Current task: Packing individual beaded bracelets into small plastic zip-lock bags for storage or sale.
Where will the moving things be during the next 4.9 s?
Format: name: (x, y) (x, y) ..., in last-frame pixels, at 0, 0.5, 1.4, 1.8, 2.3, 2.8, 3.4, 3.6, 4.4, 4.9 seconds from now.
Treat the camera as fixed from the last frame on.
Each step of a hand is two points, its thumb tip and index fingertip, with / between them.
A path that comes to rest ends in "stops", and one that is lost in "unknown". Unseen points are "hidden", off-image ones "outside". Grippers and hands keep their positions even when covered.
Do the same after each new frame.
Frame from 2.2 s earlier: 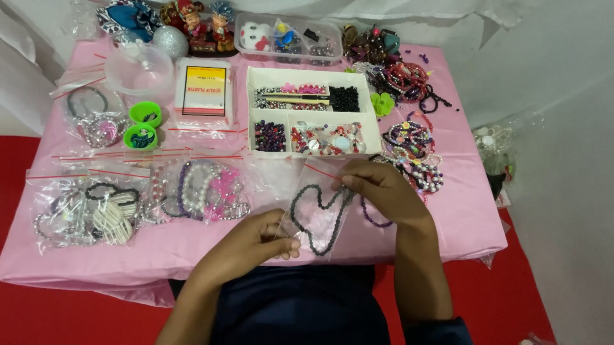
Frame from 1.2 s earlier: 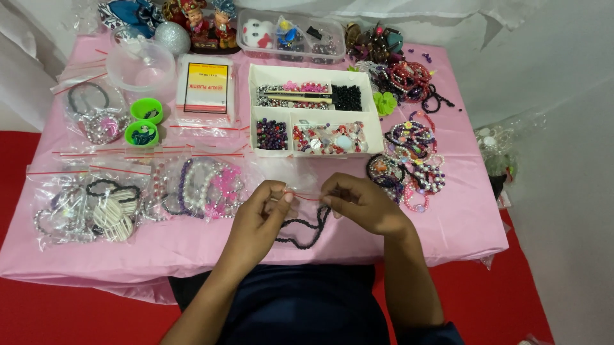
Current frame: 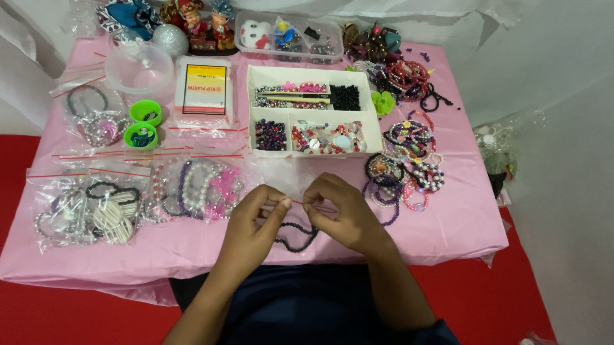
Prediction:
zip bag with black bead bracelet: (296, 228) (291, 215) (299, 196) (294, 201) (306, 195) (294, 196) (304, 198) (304, 202) (304, 205) (302, 214)
left hand: (291, 203)/(289, 204) (272, 200)/(271, 200) (297, 211)/(297, 209) (280, 202)/(287, 198) (300, 226)/(297, 195) (291, 211)/(293, 205) (296, 216)/(298, 211) (298, 216)/(296, 214) (290, 214)/(292, 213) (292, 212)/(296, 206)
right hand: (304, 208)/(306, 207) (323, 203)/(321, 206) (323, 205)/(318, 197) (318, 212)/(319, 208) (329, 201)/(332, 201) (318, 221)/(317, 195) (324, 205)/(321, 196) (324, 206)/(323, 202) (326, 205)/(324, 207) (314, 214)/(314, 210)

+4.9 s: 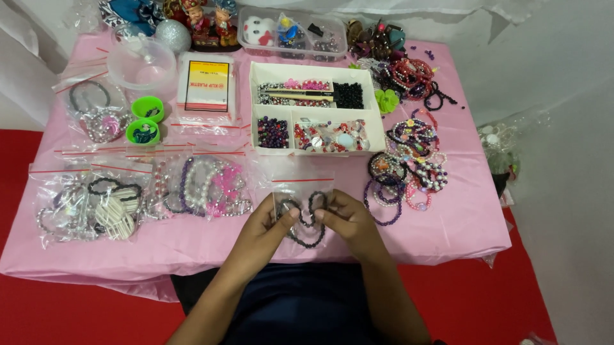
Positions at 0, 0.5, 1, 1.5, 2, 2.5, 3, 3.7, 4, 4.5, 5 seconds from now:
zip bag with black bead bracelet: (303, 213) (303, 215) (295, 207) (300, 198) (285, 212) (225, 216) (118, 207) (114, 207) (123, 201) stops
left hand: (293, 210)/(298, 204) (312, 232)/(305, 217) (303, 219)/(294, 205) (286, 208)/(282, 196) (268, 196)/(269, 190) (217, 232)/(196, 182) (98, 204)/(86, 193) (103, 199)/(90, 184) (153, 196)/(144, 190) (289, 224)/(285, 204) (284, 227)/(280, 205)
right hand: (315, 213)/(316, 209) (313, 210)/(319, 212) (308, 215)/(311, 212) (320, 204)/(319, 199) (309, 210)/(308, 191) (255, 217)/(249, 206) (164, 222)/(137, 204) (253, 190)/(237, 179) (291, 206)/(285, 194) (293, 188)/(293, 194) (297, 182)/(295, 188)

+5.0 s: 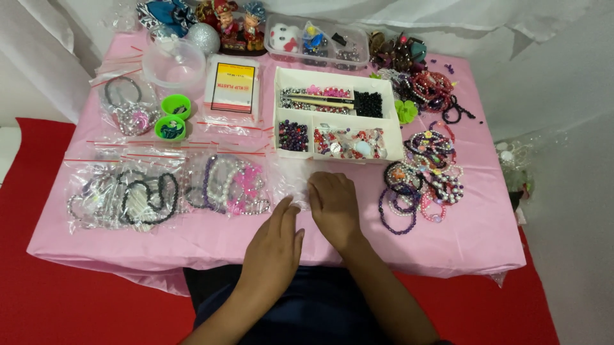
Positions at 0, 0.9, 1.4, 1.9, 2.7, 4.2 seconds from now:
clear zip bag with red seal: (297, 187) (334, 204) (331, 208) (323, 224) (323, 231) (321, 229)
left hand: (301, 230)/(298, 208) (299, 205)/(306, 183) (308, 212)/(299, 210) (328, 228)/(329, 228) (325, 227)/(323, 228) (321, 238)/(311, 250)
right hand: (314, 186)/(312, 192) (358, 185)/(352, 188) (368, 197)/(374, 187) (328, 224)/(328, 220) (332, 220)/(332, 227) (324, 237)/(327, 247)

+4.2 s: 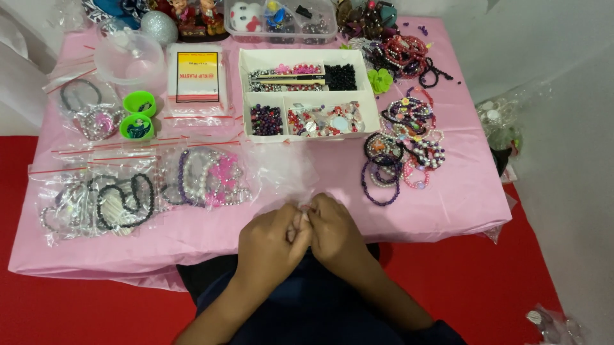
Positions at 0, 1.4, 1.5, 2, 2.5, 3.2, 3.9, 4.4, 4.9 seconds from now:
clear zip bag with red seal: (301, 209) (306, 194) (304, 195) (306, 202) (303, 200) (303, 206) (290, 210) (283, 205) (265, 189)
left hand: (301, 218)/(292, 231) (266, 194)/(249, 181) (258, 192)/(251, 172) (269, 200)/(270, 202) (259, 193)/(263, 199) (263, 200)/(268, 199) (311, 237)/(323, 197) (312, 219)/(299, 181) (308, 210)/(290, 152)
right hand: (305, 216)/(310, 226) (327, 211)/(329, 179) (329, 216)/(330, 181) (326, 228)/(328, 181) (323, 226)/(326, 181) (324, 232)/(324, 193) (312, 217)/(315, 212) (319, 211)/(309, 200) (426, 166)/(424, 158)

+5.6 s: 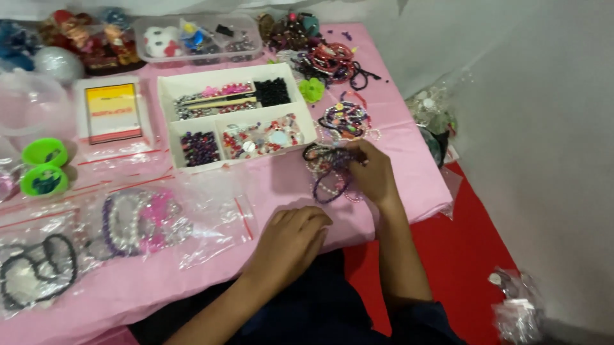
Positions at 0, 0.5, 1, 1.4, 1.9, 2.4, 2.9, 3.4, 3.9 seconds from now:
white and purple bead bracelet: (343, 158) (333, 161) (336, 162) (337, 161) (344, 161) (373, 155) (287, 200) (314, 204) (310, 206)
large purple bead bracelet: (331, 184) (345, 179) (383, 155) (360, 135) (347, 146) stops
bunch of black and pale bracelets: (321, 158) (324, 155) (329, 159) (329, 165) (327, 168) (333, 173) (272, 200) stops
left hand: (324, 230)/(330, 223) (336, 171)/(328, 153) (321, 176)/(319, 161) (312, 184)/(318, 172) (309, 188)/(315, 165) (318, 196)/(317, 168) (257, 214)/(262, 205) (221, 214)/(219, 195) (246, 244)/(226, 199)
right hand: (354, 165)/(343, 150) (343, 184)/(328, 167) (388, 143)/(384, 136) (370, 120)/(370, 114) (348, 171)/(347, 162) (386, 142)/(371, 137) (325, 185)/(315, 176) (329, 195)/(320, 185) (327, 195)/(317, 188)

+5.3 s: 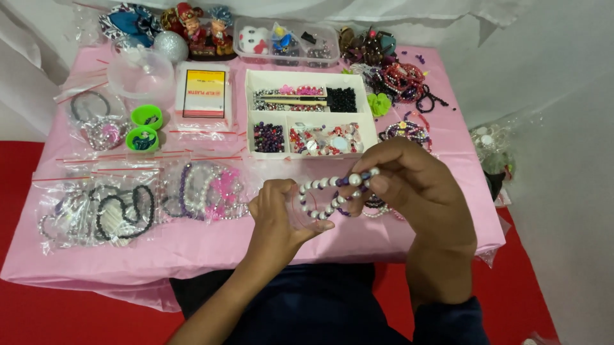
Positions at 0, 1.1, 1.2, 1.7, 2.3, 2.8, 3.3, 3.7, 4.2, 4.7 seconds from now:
clear zip bag with red seal: (299, 209) (314, 225) (312, 226) (311, 227) (305, 231) (301, 228) (306, 226) (303, 226) (297, 220) (303, 195)
white and purple bead bracelet: (333, 194) (333, 190) (329, 188) (324, 187) (318, 201) (310, 209) (313, 206) (309, 218) (301, 221) (301, 200)
left hand: (331, 227)/(295, 189) (311, 220)/(317, 206) (308, 218)/(314, 206) (300, 213)/(305, 203) (303, 209)/(314, 193) (298, 206)/(313, 186) (297, 209)/(313, 202) (296, 208)/(312, 196) (285, 198)/(298, 173) (294, 206)/(295, 189)
right hand: (375, 181)/(357, 171) (360, 171)/(347, 160) (355, 164)/(344, 155) (347, 157)/(338, 147) (335, 172)/(324, 159) (325, 177)/(319, 164) (327, 172)/(328, 163) (316, 184)/(315, 179) (310, 196)/(306, 190) (317, 172)/(316, 170)

